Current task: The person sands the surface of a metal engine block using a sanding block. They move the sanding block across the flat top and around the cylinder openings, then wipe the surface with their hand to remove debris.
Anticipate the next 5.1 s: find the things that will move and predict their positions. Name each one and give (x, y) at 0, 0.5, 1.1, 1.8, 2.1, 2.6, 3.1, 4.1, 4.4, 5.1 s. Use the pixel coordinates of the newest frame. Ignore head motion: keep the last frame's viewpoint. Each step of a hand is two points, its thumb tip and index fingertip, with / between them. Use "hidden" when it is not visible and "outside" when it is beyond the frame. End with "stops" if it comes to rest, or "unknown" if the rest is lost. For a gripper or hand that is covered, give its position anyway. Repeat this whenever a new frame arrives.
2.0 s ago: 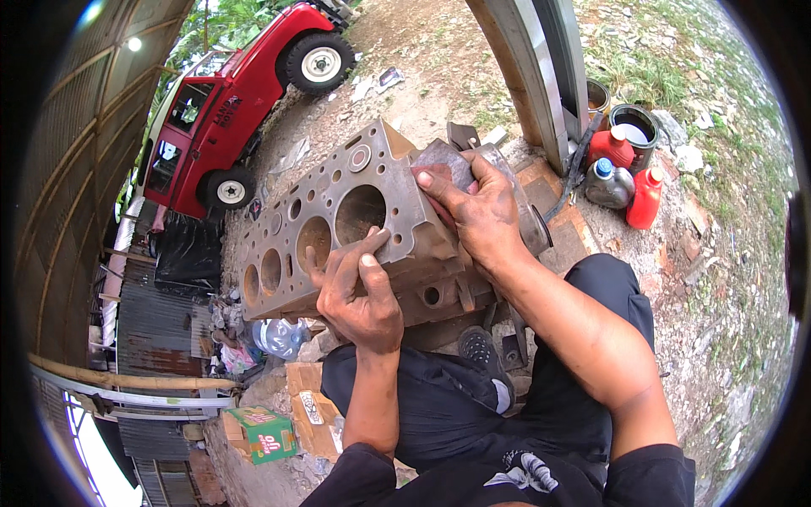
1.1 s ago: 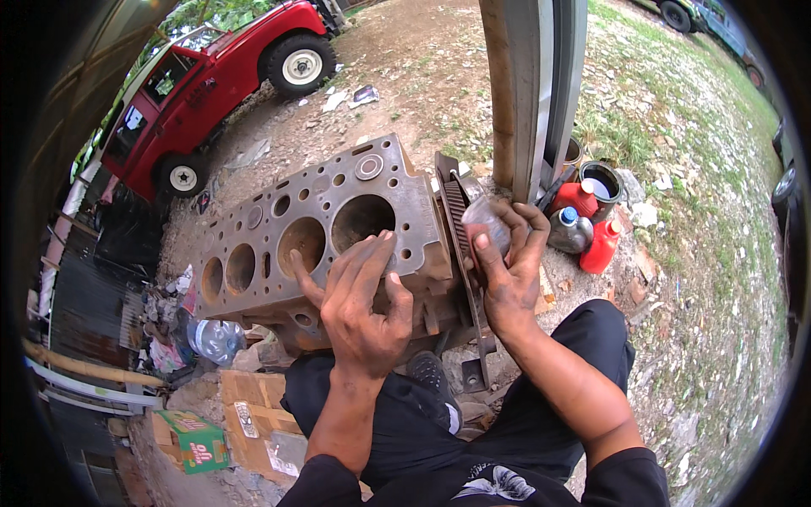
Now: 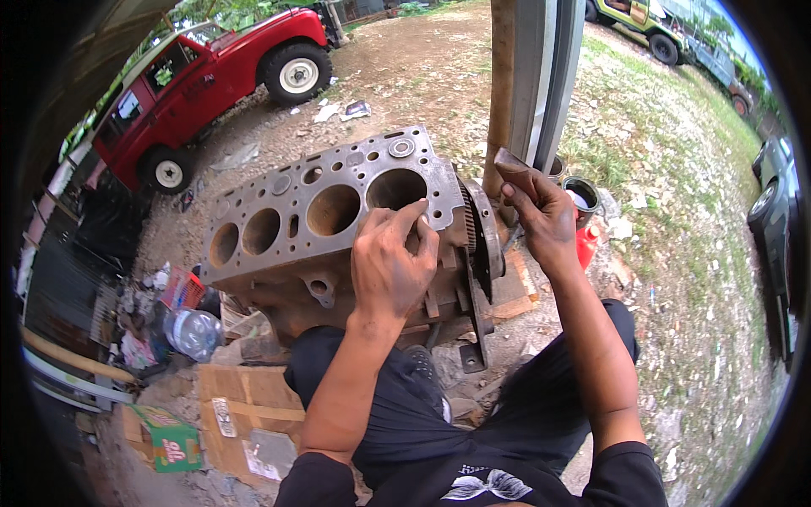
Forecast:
folded reddish-brown sandpaper: (514, 171) (481, 197) (471, 238) (495, 242) (501, 232) (488, 208) (496, 227) (497, 240) (478, 220) (478, 206)
left hand: (422, 221)/(422, 201) (405, 221)/(402, 212) (406, 223)/(397, 219) (423, 231)/(411, 217) (438, 234)/(424, 211) (441, 239)/(426, 212) (423, 228)/(423, 216) (416, 246)/(411, 225) (415, 248)/(407, 229) (417, 244)/(409, 217)
right hand: (505, 188)/(501, 171) (471, 207)/(470, 196) (468, 265)/(453, 239) (481, 269)/(476, 239) (476, 259)/(476, 236) (468, 241)/(462, 211) (485, 261)/(474, 236) (478, 265)/(471, 233) (466, 251)/(452, 214) (473, 246)/(457, 204)

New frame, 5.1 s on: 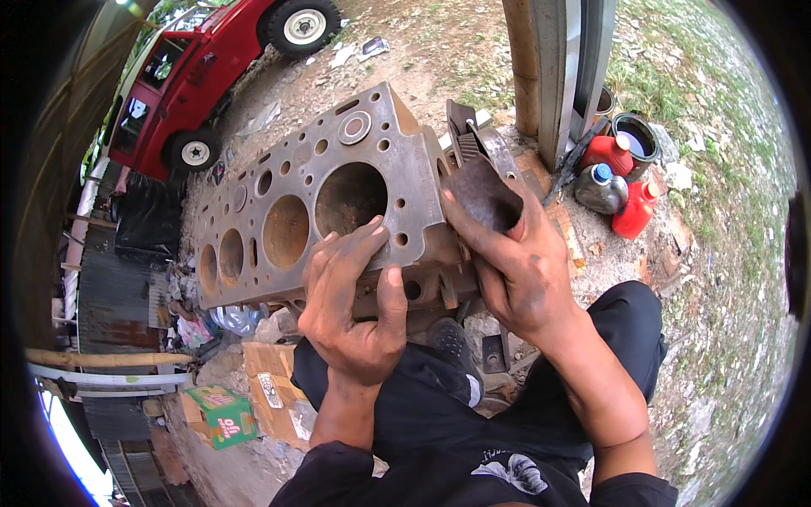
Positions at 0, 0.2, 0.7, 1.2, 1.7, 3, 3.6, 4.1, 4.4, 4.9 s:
folded reddish-brown sandpaper: (483, 196) (483, 213) (502, 181) (526, 194) (495, 178) (456, 141) (459, 144) (456, 162) (461, 147) (474, 166)
left hand: (392, 267)/(378, 231) (396, 265)/(375, 228) (429, 267)/(392, 207) (409, 261)/(375, 210) (392, 282)/(358, 233) (354, 222)/(349, 232) (365, 230)/(358, 242) (362, 228)/(351, 246) (373, 236)/(364, 236) (374, 243)/(365, 234)
right hand: (480, 252)/(446, 201) (477, 256)/(444, 209) (495, 228)/(463, 187) (500, 229)/(491, 199) (484, 219)/(460, 180) (448, 171)/(432, 141) (456, 174)/(434, 146) (451, 197)/(431, 168) (458, 179)/(439, 151) (465, 194)/(441, 165)

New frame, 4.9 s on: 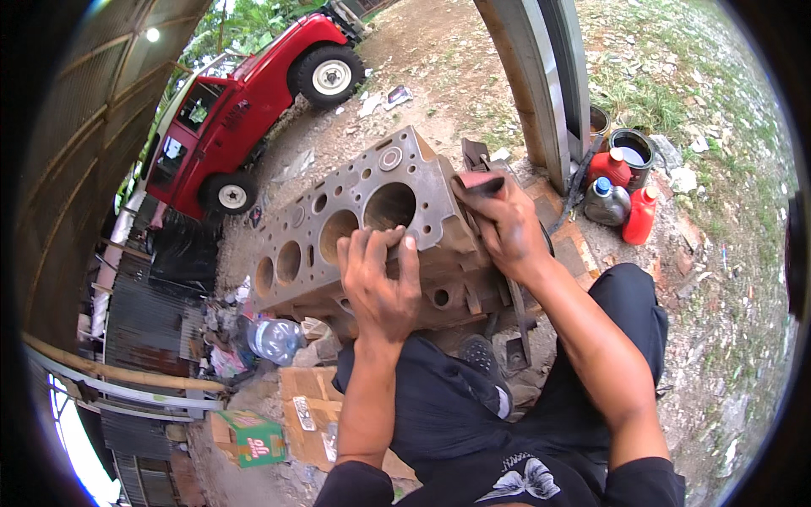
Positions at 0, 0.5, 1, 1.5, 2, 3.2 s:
folded reddish-brown sandpaper: (479, 184) (473, 178) (469, 181) (466, 190) (472, 221) (474, 217)
right hand: (475, 206)/(454, 185) (470, 201)/(450, 178) (472, 215)/(454, 195) (475, 220)/(457, 202) (476, 247)/(462, 232) (476, 247)/(456, 224)

